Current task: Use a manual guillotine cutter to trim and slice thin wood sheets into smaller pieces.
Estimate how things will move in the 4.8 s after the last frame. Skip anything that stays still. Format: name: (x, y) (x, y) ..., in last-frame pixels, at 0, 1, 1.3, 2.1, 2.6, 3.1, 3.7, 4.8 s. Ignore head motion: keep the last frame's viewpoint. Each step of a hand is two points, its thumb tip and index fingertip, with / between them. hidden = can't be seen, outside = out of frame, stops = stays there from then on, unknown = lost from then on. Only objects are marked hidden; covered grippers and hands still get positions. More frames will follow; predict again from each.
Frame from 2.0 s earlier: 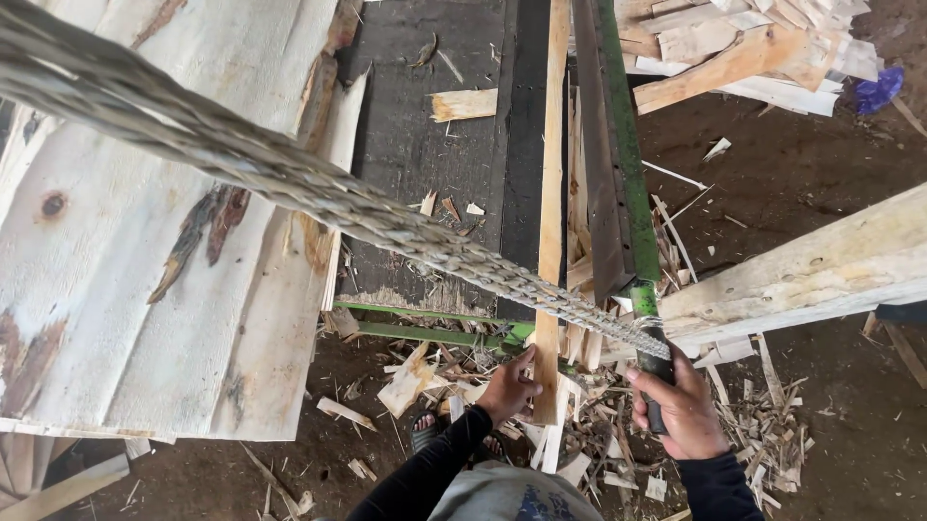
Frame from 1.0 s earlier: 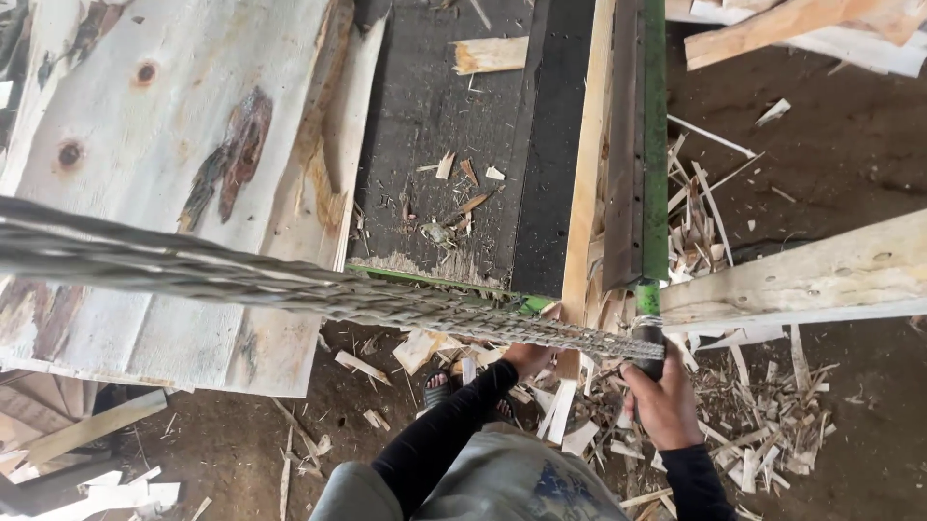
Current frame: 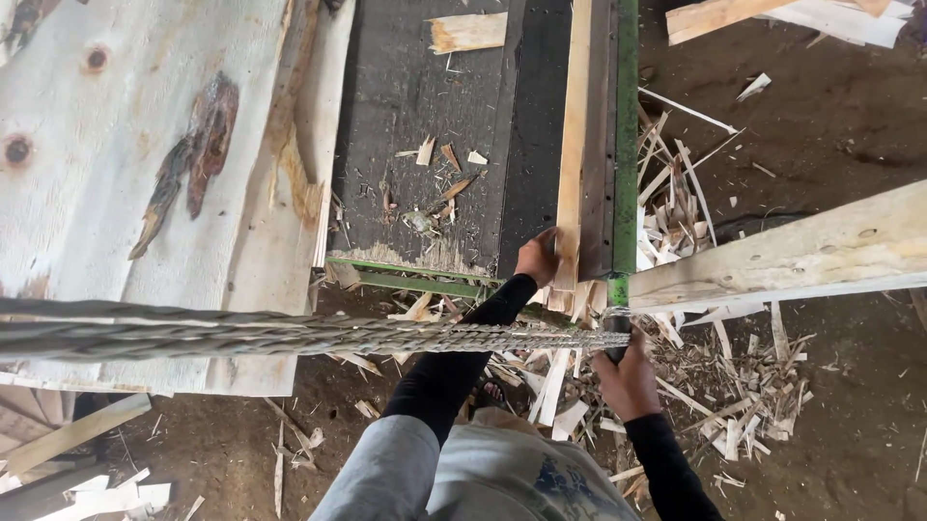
green guillotine blade arm with handle: (614, 152) (607, 169) (608, 153) (619, 126) outside stops
long narrow wood strip: (572, 137) (578, 149) (571, 132) (555, 155) (540, 171) (451, 204) (117, 455) outside
left hand: (558, 254)/(555, 227) (567, 249)/(564, 231) (547, 255)/(555, 239) (530, 327)/(536, 328) (520, 241)/(526, 239) (492, 301)/(490, 293) (137, 510)/(118, 502) (176, 392)/(141, 385)
right hand: (598, 354)/(622, 329) (579, 352)/(610, 331) (585, 353)/(614, 330) (618, 364)/(609, 340) (543, 408)/(545, 394) (577, 420)/(575, 417) (441, 396)/(435, 385) (347, 400)/(355, 382)

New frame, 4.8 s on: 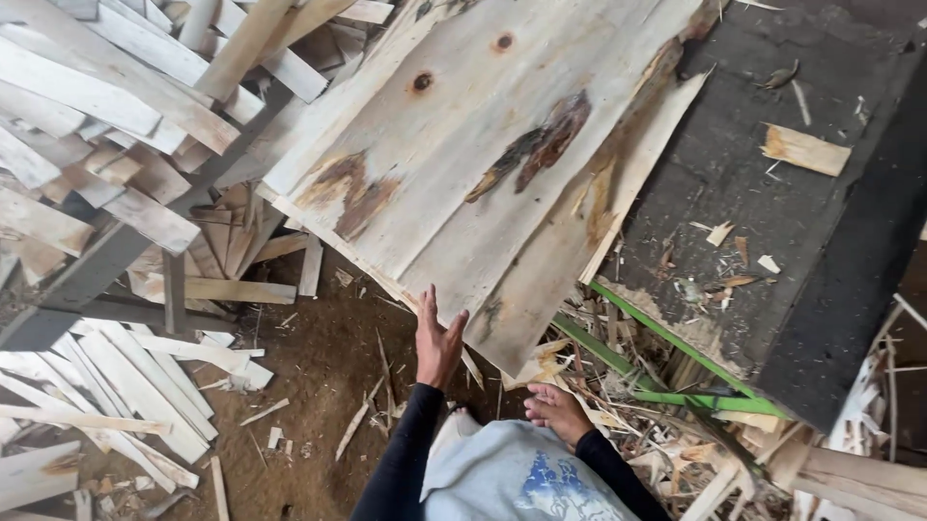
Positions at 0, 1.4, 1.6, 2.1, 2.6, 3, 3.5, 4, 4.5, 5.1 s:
wide veneer sheet with two round knots: (485, 101) (527, 106) (526, 117) (532, 116) (546, 117) (584, 135) (644, 138) (717, 203) (606, 159) (589, 164)
left hand: (465, 311)/(428, 284) (393, 191)/(363, 164) (391, 196)/(358, 170) (371, 177)/(354, 169) (383, 178)/(383, 175) (433, 214)/(418, 217) (486, 237)/(491, 239) (588, 260)/(604, 271) (557, 264)/(578, 283) (468, 240)/(496, 254)
right hand: (530, 402)/(529, 389) (535, 373)/(540, 375) (553, 344)/(568, 340) (517, 305)/(520, 308) (540, 277)/(547, 279) (595, 306)/(602, 308) (699, 260)/(699, 265) (708, 226)/(717, 230) (513, 176)/(529, 199) (583, 313)/(607, 324)

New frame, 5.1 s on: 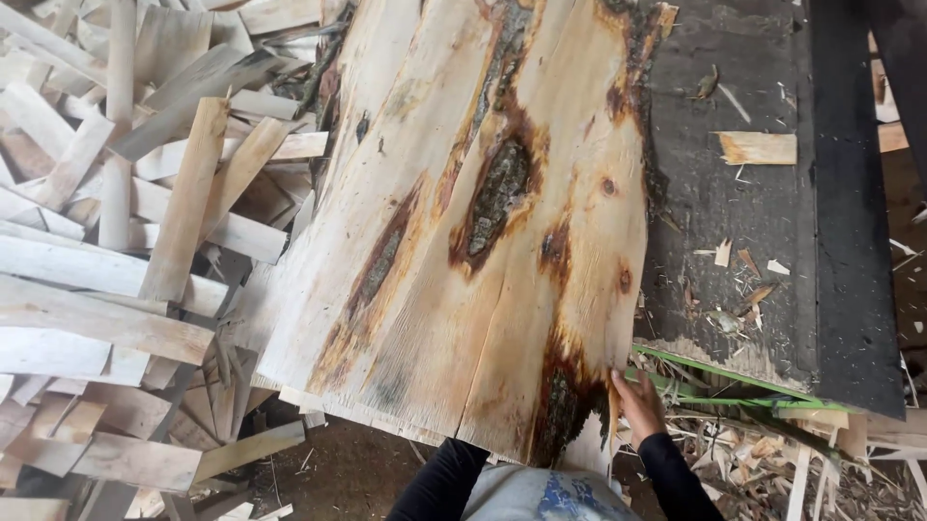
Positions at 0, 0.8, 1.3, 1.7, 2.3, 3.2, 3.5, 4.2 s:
wide veneer sheet with two round knots: (550, 217) (540, 210) (559, 219) (552, 221) (587, 229) (741, 310) (759, 342) (806, 330)
left hand: (468, 345)/(500, 343) (370, 377)/(406, 355) (386, 383)/(390, 361) (418, 360)/(419, 346) (471, 386)/(475, 372) (605, 490)/(604, 466) (649, 499)/(635, 465) (725, 508)/(718, 472)
right hand: (615, 374)/(639, 368) (601, 375)/(621, 363) (617, 376)/(637, 366) (613, 366)/(642, 350) (648, 371)/(662, 348) (820, 482)/(816, 462) (818, 516)/(840, 490) (857, 514)/(870, 496)

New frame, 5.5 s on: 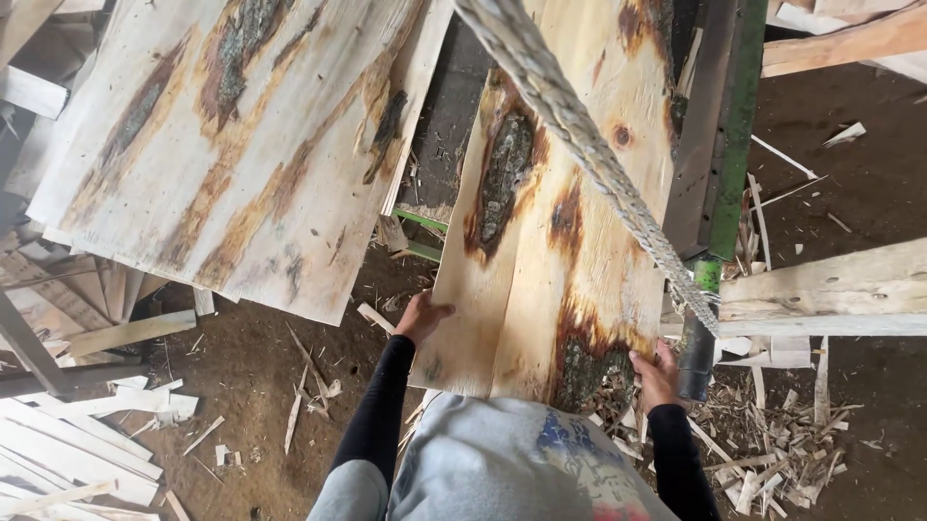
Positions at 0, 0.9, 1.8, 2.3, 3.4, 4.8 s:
wide veneer sheet with two round knots: (568, 181) (571, 172) (602, 112) (582, 146) (597, 135) (597, 115)
left hand: (453, 309)/(452, 296) (453, 326)/(453, 303) (475, 232)/(475, 201) (434, 281)/(453, 262) (480, 251)/(475, 234) (488, 228)/(483, 201)
right hand: (631, 353)/(654, 337) (629, 354)/(651, 341) (673, 340)/(696, 305) (662, 340)/(671, 327) (772, 325)/(711, 315) (675, 340)/(685, 325)

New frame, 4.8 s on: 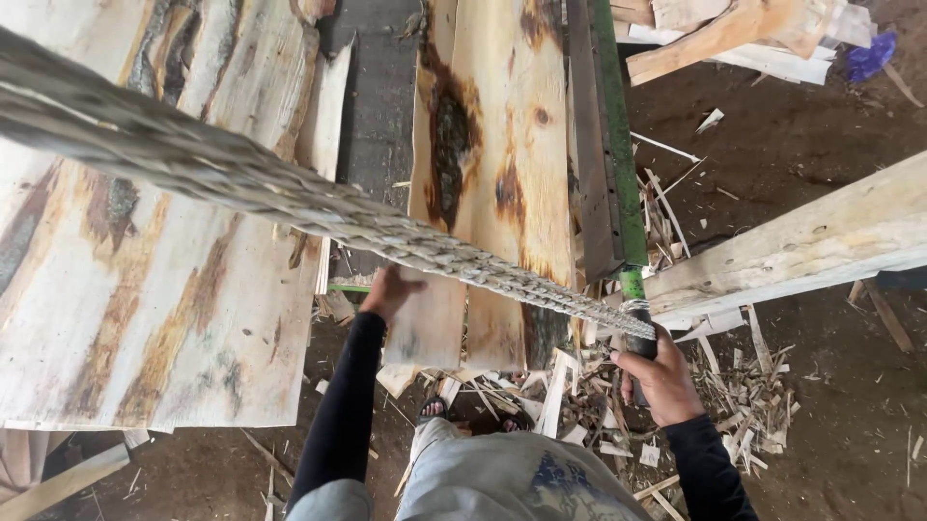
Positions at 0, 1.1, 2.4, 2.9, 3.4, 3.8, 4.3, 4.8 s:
green guillotine blade arm with handle: (608, 159) (617, 159) (593, 168) (595, 167) (591, 181) (582, 154) (575, 150) (635, 136)
wide veneer sheet with two round knots: (495, 152) (496, 216) (502, 187) (507, 191) (502, 208) (479, 199) (461, 200) (508, 227)
left hand: (422, 281)/(411, 255) (414, 391)/(417, 364) (413, 320)/(421, 312) (407, 335)/(419, 331) (418, 353)/(414, 337) (408, 347)/(412, 335) (378, 334)/(390, 331) (399, 385)/(400, 375)
right hand: (616, 354)/(623, 336) (642, 357)/(643, 332) (609, 360)/(620, 320) (594, 372)/(613, 339) (594, 375)/(622, 342) (581, 367)/(613, 331) (572, 372)/(611, 327) (651, 358)/(659, 308)

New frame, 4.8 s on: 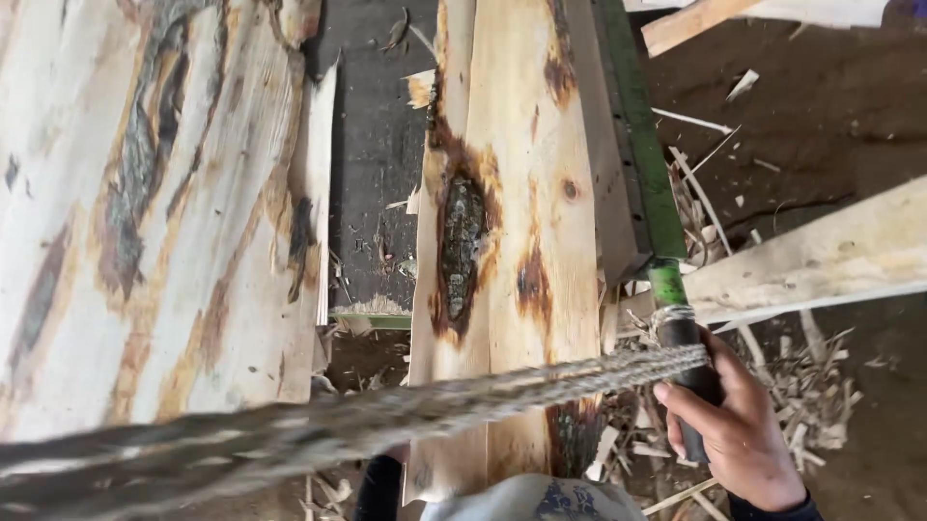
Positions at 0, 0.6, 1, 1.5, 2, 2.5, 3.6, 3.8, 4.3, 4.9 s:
green guillotine blade arm with handle: (633, 145) (609, 169) (608, 170) (597, 171) (587, 171) (593, 182) (611, 180) (617, 182) (599, 196) (561, 184)
wide veneer sheet with two round knots: (517, 232) (500, 246) (499, 230) (493, 208) (496, 183) (494, 190) (490, 167) (491, 171) (486, 165) (476, 162)
left hand: (422, 405)/(422, 393) (421, 447)/(420, 425) (423, 417)/(421, 413) (436, 391)/(433, 358) (446, 350)/(435, 329) (440, 338)/(434, 317) (420, 296)/(418, 278) (424, 295)/(423, 279) (428, 286)/(424, 271) (438, 277)/(436, 258)
right hand: (665, 398)/(673, 338) (649, 402)/(653, 350) (649, 394)/(654, 344) (651, 409)/(654, 345) (638, 397)/(639, 340) (638, 397)/(636, 355) (594, 408)/(640, 357) (603, 418)/(647, 361) (608, 412)/(634, 348) (578, 392)/(593, 355)

